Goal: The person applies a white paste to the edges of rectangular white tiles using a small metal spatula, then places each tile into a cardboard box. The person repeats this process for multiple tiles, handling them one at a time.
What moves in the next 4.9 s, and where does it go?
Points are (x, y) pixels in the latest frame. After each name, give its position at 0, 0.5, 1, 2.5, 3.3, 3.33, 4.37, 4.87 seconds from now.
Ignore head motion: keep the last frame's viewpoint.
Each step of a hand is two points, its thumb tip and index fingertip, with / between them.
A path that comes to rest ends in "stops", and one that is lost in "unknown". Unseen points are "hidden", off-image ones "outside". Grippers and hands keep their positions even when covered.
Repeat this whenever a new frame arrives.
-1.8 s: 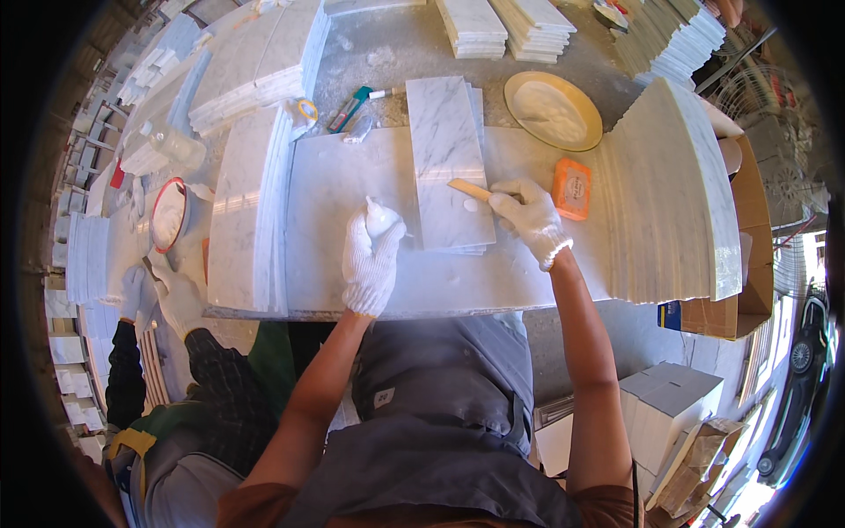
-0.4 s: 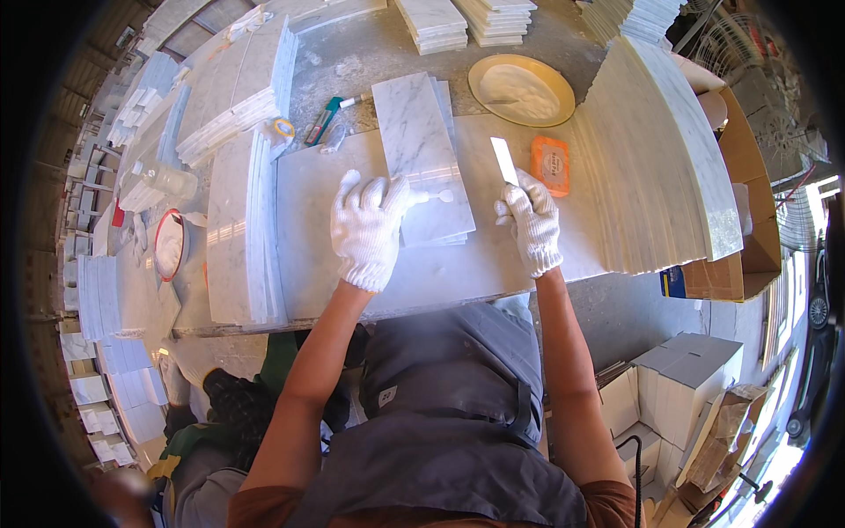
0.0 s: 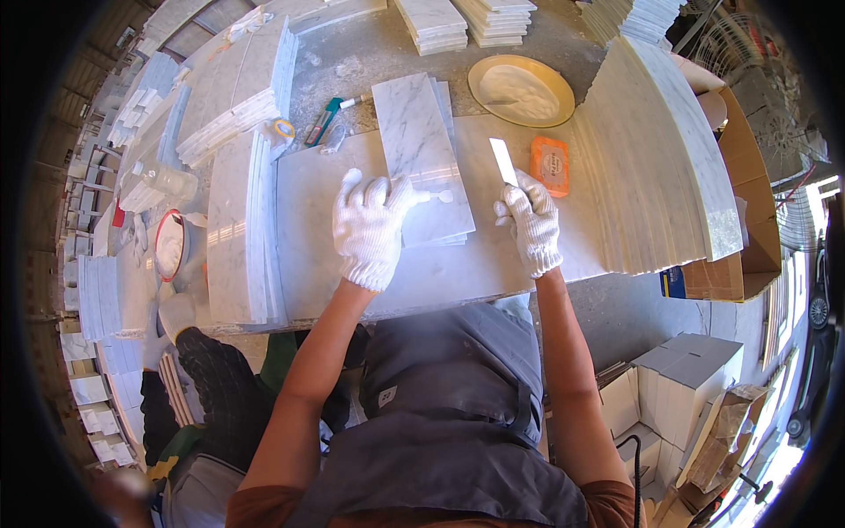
small white glue bottle: (415, 197) (415, 197) (416, 197) (321, 200) (322, 200) (322, 200) (324, 216) (324, 216)
thin metal scraper blade: (504, 162) (504, 164) (504, 165) (510, 164) (507, 163) (506, 164) (422, 230) (376, 251)
left hand: (404, 203)/(405, 180) (407, 200)/(408, 181) (402, 205)/(410, 180) (345, 200)/(318, 186) (340, 203)/(315, 187) (340, 203)/(315, 186) (439, 262)/(440, 247) (401, 269)/(404, 268)
right hand: (507, 190)/(503, 175) (506, 191)/(504, 177) (508, 191)/(504, 177) (514, 189)/(512, 177) (512, 191)/(512, 175) (512, 190)/(512, 175) (446, 250)/(440, 227) (496, 148)/(498, 130)

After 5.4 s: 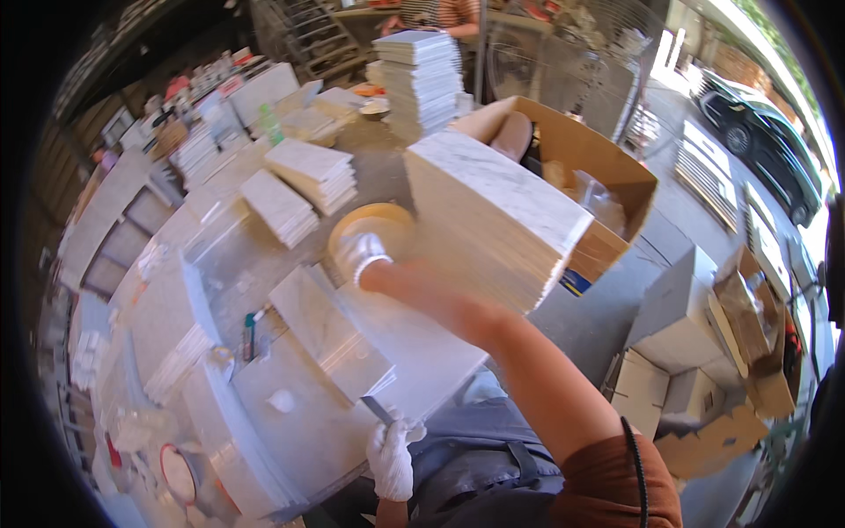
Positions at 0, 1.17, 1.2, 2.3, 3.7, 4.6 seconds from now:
thin metal scraper blade: (378, 411) (412, 399) (413, 399) (423, 408) (423, 395) (429, 398)
thin metal scraper blade: hidden (369, 239) (369, 240) (426, 391) (416, 412) (438, 408)
left hand: (398, 422)/(398, 411) (422, 417)/(433, 419) (424, 417)/(434, 420) (427, 418)/(435, 417) (424, 417)/(430, 418) (427, 422)/(422, 420)
right hand: (352, 260)/(350, 259) (368, 222)/(365, 199) (369, 220)/(366, 195) (452, 398)/(437, 380) (443, 408)/(428, 394) (461, 406)/(445, 391)

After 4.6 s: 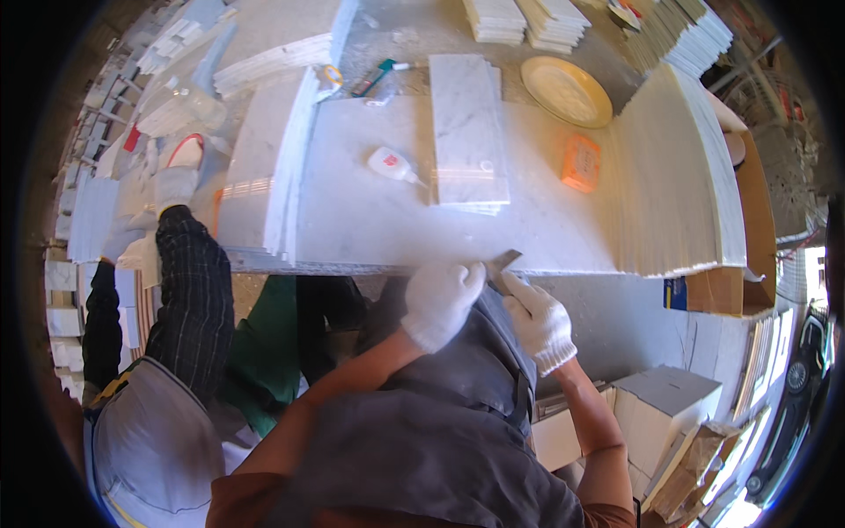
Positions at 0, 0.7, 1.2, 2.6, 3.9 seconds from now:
thin metal scraper blade: (502, 261) (495, 264) (497, 265) (540, 104) hidden
thin metal scraper blade: (495, 277) (521, 258) (518, 263) (534, 271) (526, 258)
left hand: (478, 281)/(476, 274) (481, 282)/(476, 273) (486, 281)/(475, 277) (525, 109)/(522, 108) (376, 176)/(403, 156)
right hand: (516, 295)/(516, 269) (526, 285)/(527, 261) (526, 287)/(527, 262) (542, 296)/(554, 266) (526, 288)/(543, 255)

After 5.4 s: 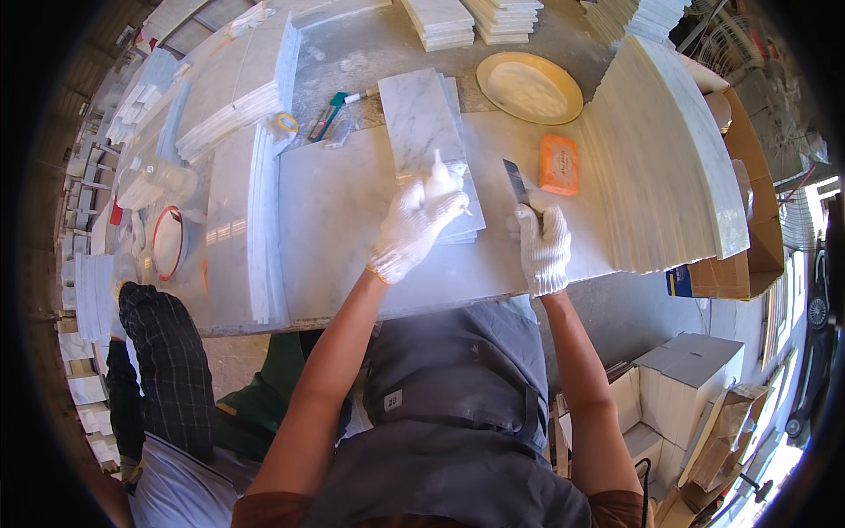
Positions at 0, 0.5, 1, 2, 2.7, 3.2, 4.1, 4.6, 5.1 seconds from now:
small white glue bottle: (440, 178) (445, 153) (475, 205) (428, 167) (491, 202) (439, 178) (378, 223) (360, 231) (359, 224)
thin metal scraper blade: (516, 182) (518, 182) (522, 182) (522, 182) (525, 182) (528, 184) (498, 168) (474, 194) (467, 114)
left hand: (463, 199)/(460, 177) (463, 175)/(465, 158) (488, 232)/(491, 204) (457, 188)/(460, 169) (503, 226)/(507, 203) (458, 193)/(460, 193) (402, 218)/(395, 210) (384, 220)/(376, 213) (384, 219)/(360, 204)
right hand: (524, 210)/(527, 202) (524, 211)/(527, 202) (528, 211)/(531, 202) (529, 211)/(530, 203) (531, 210)/(534, 201) (532, 213)/(536, 205) (510, 195)/(513, 185) (486, 196)/(492, 187) (490, 154)/(489, 137)

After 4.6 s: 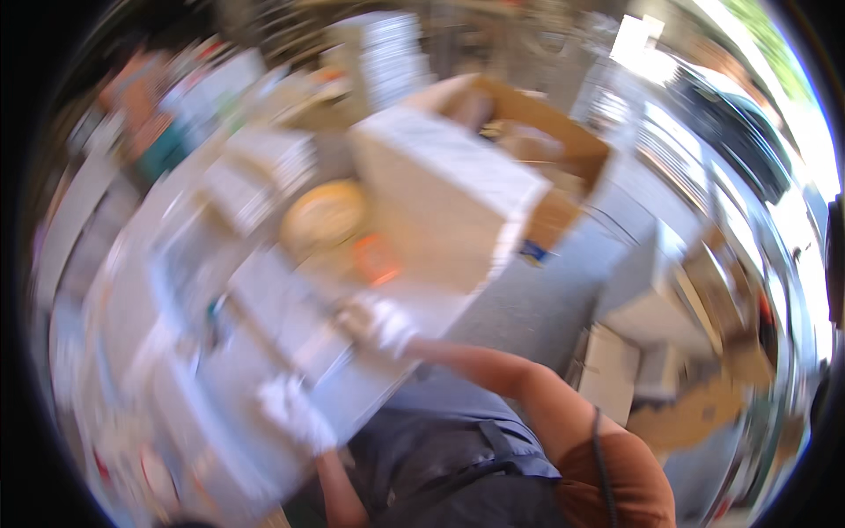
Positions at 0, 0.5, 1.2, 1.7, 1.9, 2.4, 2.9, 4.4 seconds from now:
small white glue bottle: (277, 395) (276, 389) (267, 385) (279, 385) (284, 386) (286, 380) (288, 384) (313, 376)
thin metal scraper blade: (337, 321) (280, 280) (201, 314) (140, 344) (117, 356) (333, 299) (320, 314) (314, 328)
left hand: (292, 378)/(283, 377) (292, 378)/(271, 377) (285, 370)/(267, 367) (290, 381)/(272, 380) (298, 373)/(282, 374) (301, 375)/(300, 374) (306, 379)/(288, 373) (329, 377)/(311, 369)
right hand: (344, 317)/(347, 307) (308, 296)/(304, 284) (128, 447)/(121, 435) (163, 480)/(151, 465) (157, 359)/(152, 345) (356, 309)/(347, 292) (341, 315)/(334, 308) (337, 324)/(321, 318)

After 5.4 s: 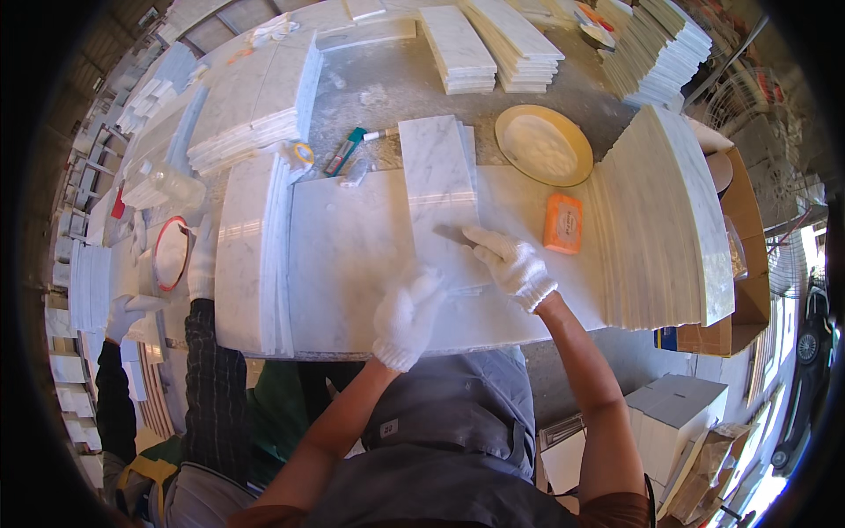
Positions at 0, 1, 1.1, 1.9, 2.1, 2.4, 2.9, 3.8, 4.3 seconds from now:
small white glue bottle: (424, 284) (428, 288) (428, 287) (427, 283) (425, 283) (426, 281) (382, 272) stops
thin metal scraper blade: (456, 235) (454, 263) (455, 267) (452, 246) (451, 232) (457, 235) (467, 286) (495, 142) (493, 139)
left hand: (439, 292)/(425, 277) (443, 293)/(429, 286) (443, 293)/(428, 288) (443, 291)/(427, 281) (442, 290)/(429, 283) (440, 289)/(427, 280) (406, 276)/(392, 261) stops
right hand: (480, 251)/(471, 232) (480, 270)/(469, 251) (479, 277)/(468, 258) (472, 249)/(462, 232) (469, 249)/(456, 229) (473, 255)/(460, 231) (496, 289)/(481, 270) (479, 202)/(478, 190) (480, 182)/(470, 178)

